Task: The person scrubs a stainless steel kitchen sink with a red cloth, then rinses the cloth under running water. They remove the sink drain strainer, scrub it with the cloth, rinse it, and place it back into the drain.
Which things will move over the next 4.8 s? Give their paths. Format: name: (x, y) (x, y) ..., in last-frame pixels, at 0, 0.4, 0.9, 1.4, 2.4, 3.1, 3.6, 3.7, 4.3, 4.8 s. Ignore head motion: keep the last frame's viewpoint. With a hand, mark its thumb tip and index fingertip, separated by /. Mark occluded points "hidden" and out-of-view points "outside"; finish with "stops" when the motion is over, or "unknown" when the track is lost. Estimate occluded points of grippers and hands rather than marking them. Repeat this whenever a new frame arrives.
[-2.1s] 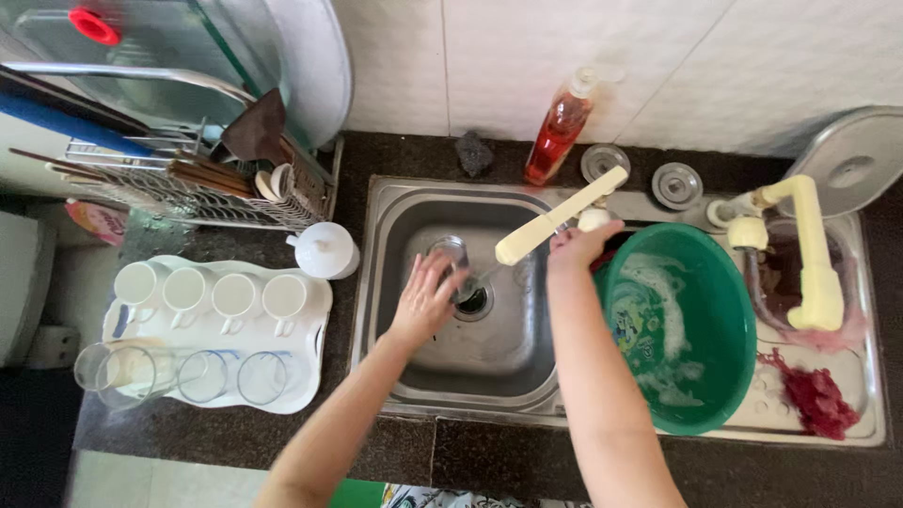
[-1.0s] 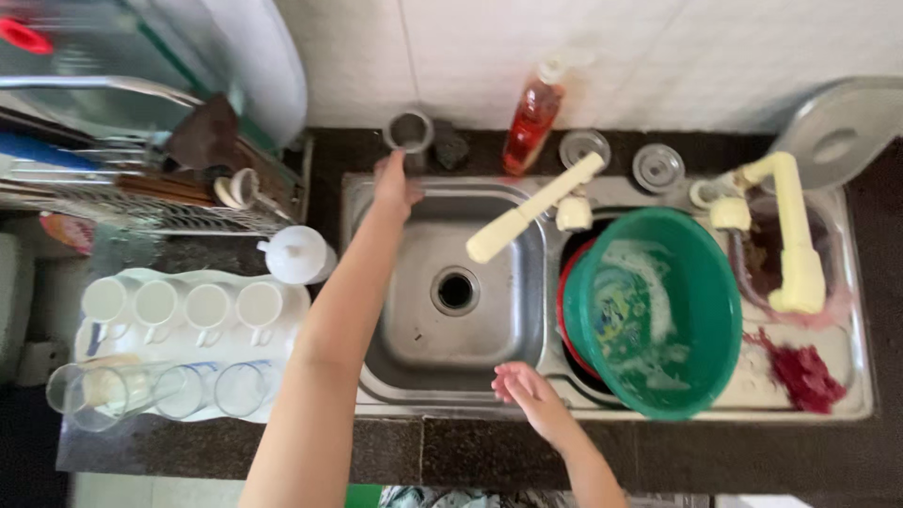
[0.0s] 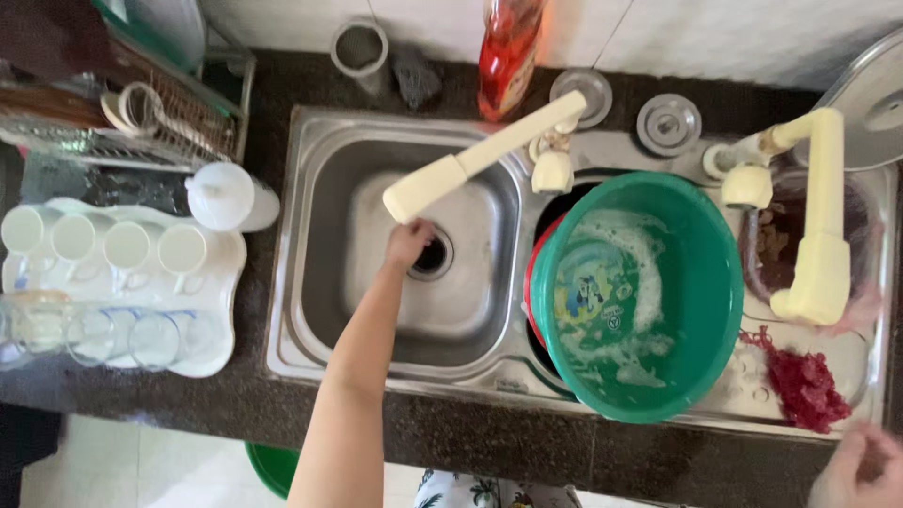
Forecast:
red mesh cloth: (804, 387) (797, 385) (839, 416) (473, 282) hidden hidden (385, 169) (342, 199) (369, 182) (395, 331)
left hand: (428, 228)/(430, 233) (454, 292)/(461, 278) (450, 308)/(448, 295) (343, 300)/(342, 291) (332, 304)/(327, 287) (314, 304)/(313, 278) (311, 303)/(311, 265) (314, 304)/(313, 258) (313, 304)/(313, 258) (320, 298)/(319, 256)
right hand: (847, 438)/(853, 430) (779, 392)/(822, 391) (828, 401)/(853, 386) (495, 279)/(493, 263) (377, 285)/(375, 278) (356, 279)/(350, 275) (402, 172)/(402, 170) (347, 210)/(350, 205) (381, 184)/(378, 171) (398, 333)/(409, 330)

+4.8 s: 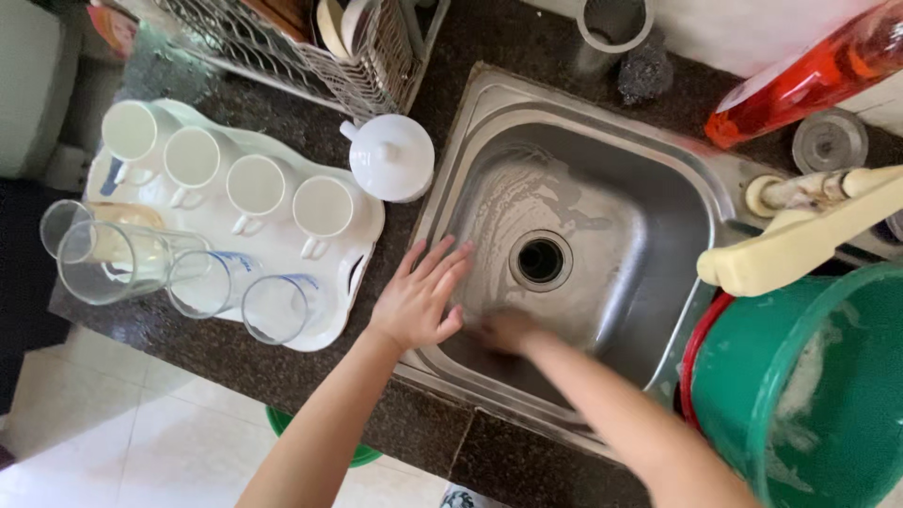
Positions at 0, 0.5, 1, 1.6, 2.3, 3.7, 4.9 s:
red mesh cloth: (487, 339) (625, 223) (495, 288) (606, 194) (473, 342) (495, 190) (555, 152)
right hand: (480, 337)/(488, 334) (606, 241)/(614, 224) (493, 304)/(476, 288) (596, 214)/(598, 200) (452, 304)/(446, 292) (491, 198)/(493, 187) (552, 156)/(554, 153)

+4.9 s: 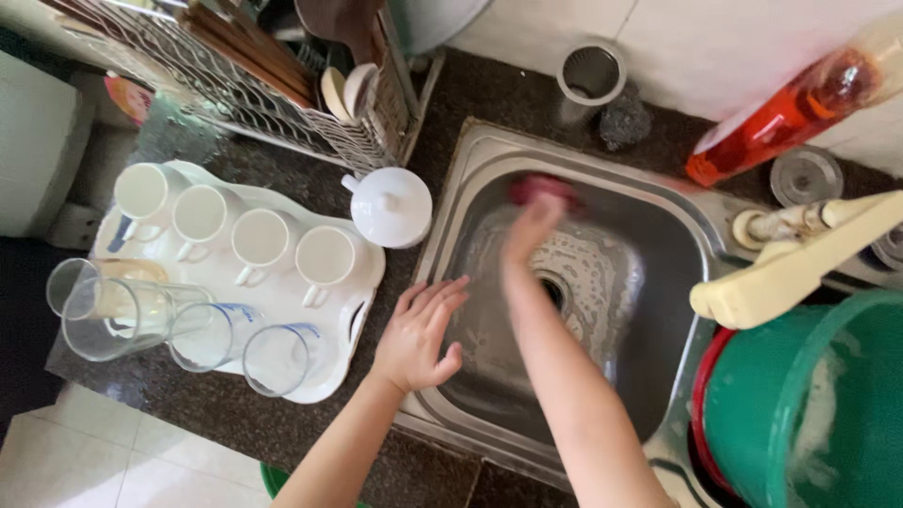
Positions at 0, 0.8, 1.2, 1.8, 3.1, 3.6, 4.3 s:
red mesh cloth: (543, 192) (499, 213) (493, 213) (561, 224) hidden hidden (482, 264)
left hand: (456, 344)/(462, 293) (455, 347)/(461, 299) (463, 349)/(469, 301) (465, 347)/(473, 303) (450, 349)/(468, 310) (444, 342)/(469, 309) (445, 348)/(460, 294)
right hand: (541, 196)/(543, 193) (535, 208)/(534, 200) (474, 226)/(481, 222) (574, 241)/(575, 239) (630, 340)/(650, 325) (521, 406)/(532, 400) (484, 290)/(467, 260)

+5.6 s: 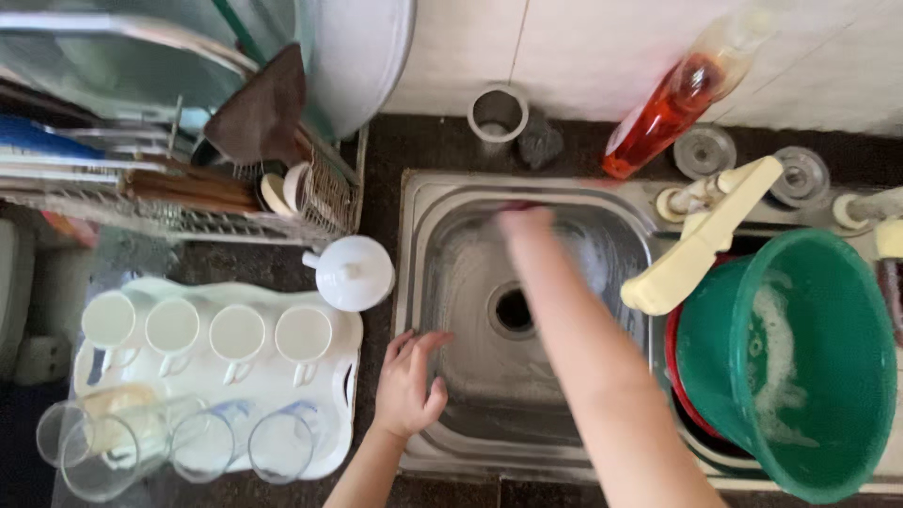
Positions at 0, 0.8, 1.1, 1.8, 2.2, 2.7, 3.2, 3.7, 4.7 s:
red mesh cloth: (518, 210) hidden hidden hidden (500, 378) (546, 245) (517, 340) (472, 262) hidden
left hand: (439, 376)/(441, 330) (453, 367)/(416, 310) (457, 371)/(424, 314) (456, 375)/(433, 324) (458, 372)/(436, 322) (463, 363)/(443, 316) stops
right hand: (531, 192)/(522, 184) (433, 334)/(417, 325) (429, 368)/(425, 352) (602, 318)/(604, 312) (504, 394)/(486, 381) (535, 253)/(530, 234) (537, 364)/(512, 343) (468, 274)/(460, 262) (471, 191)/(453, 198)

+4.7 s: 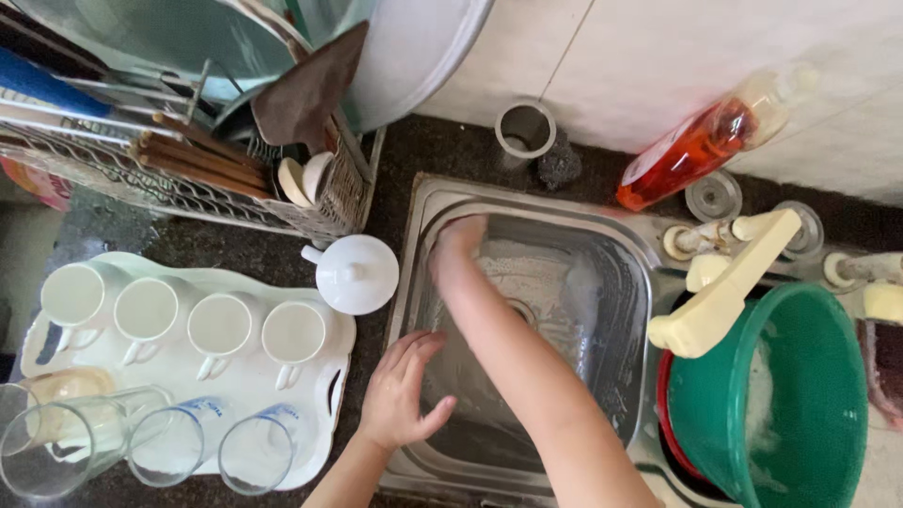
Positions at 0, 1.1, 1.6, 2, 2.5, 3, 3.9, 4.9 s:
red mesh cloth: hidden (447, 228) (453, 234) (599, 231) (645, 332) (484, 437) (483, 254) (459, 243)
left hand: (454, 398)/(439, 341) (452, 393)/(420, 327) (451, 395)/(422, 331) (449, 390)/(424, 330) (445, 389)/(422, 334) (447, 389)/(424, 333) (449, 387)/(428, 333) (453, 378)/(427, 326)
right hand: (479, 212)/(458, 216) (426, 243)/(442, 220) (443, 246)/(444, 225) (582, 239)/(584, 236) (637, 332)/(635, 329) (479, 442)/(482, 453) (487, 270)/(484, 261) (478, 236)/(469, 233)

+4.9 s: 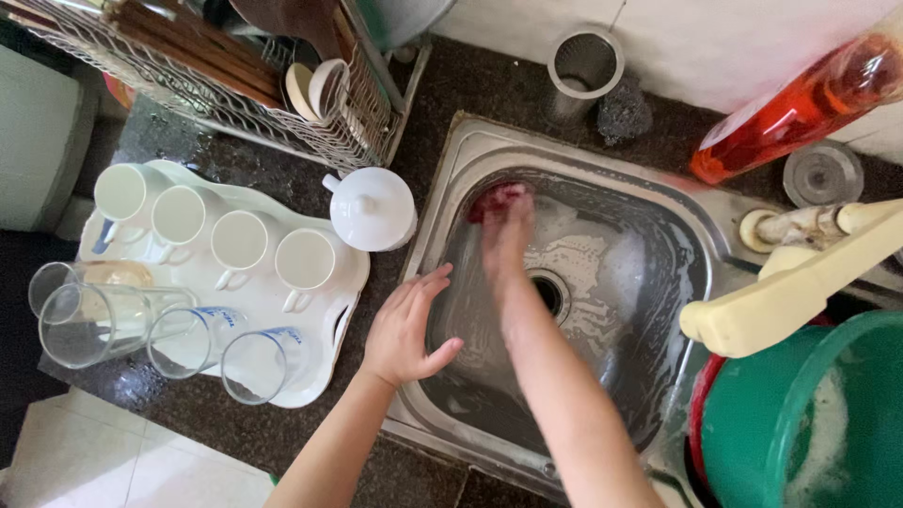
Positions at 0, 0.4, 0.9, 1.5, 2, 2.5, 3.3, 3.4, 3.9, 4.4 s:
red mesh cloth: (498, 202) (455, 387) (492, 234) (471, 279) (452, 317) (625, 229) (461, 289) (458, 376) (658, 233) (546, 410)
left hand: (461, 341)/(443, 283) (464, 343)/(444, 285) (471, 339)/(452, 284) (467, 343)/(450, 291) (463, 344)/(450, 293) (464, 347)/(452, 298) (465, 347)/(453, 295) (464, 347)/(451, 295) (462, 350)/(452, 300) (497, 277)/(491, 253)
right hand: (520, 197)/(511, 192) (440, 365)/(453, 384) (482, 253)/(477, 240) (573, 384)/(571, 373) (447, 325)/(446, 317) (626, 222)/(627, 224) (463, 277)/(451, 288) (448, 350)/(450, 352) (614, 246)/(619, 240) (553, 411)/(554, 394)

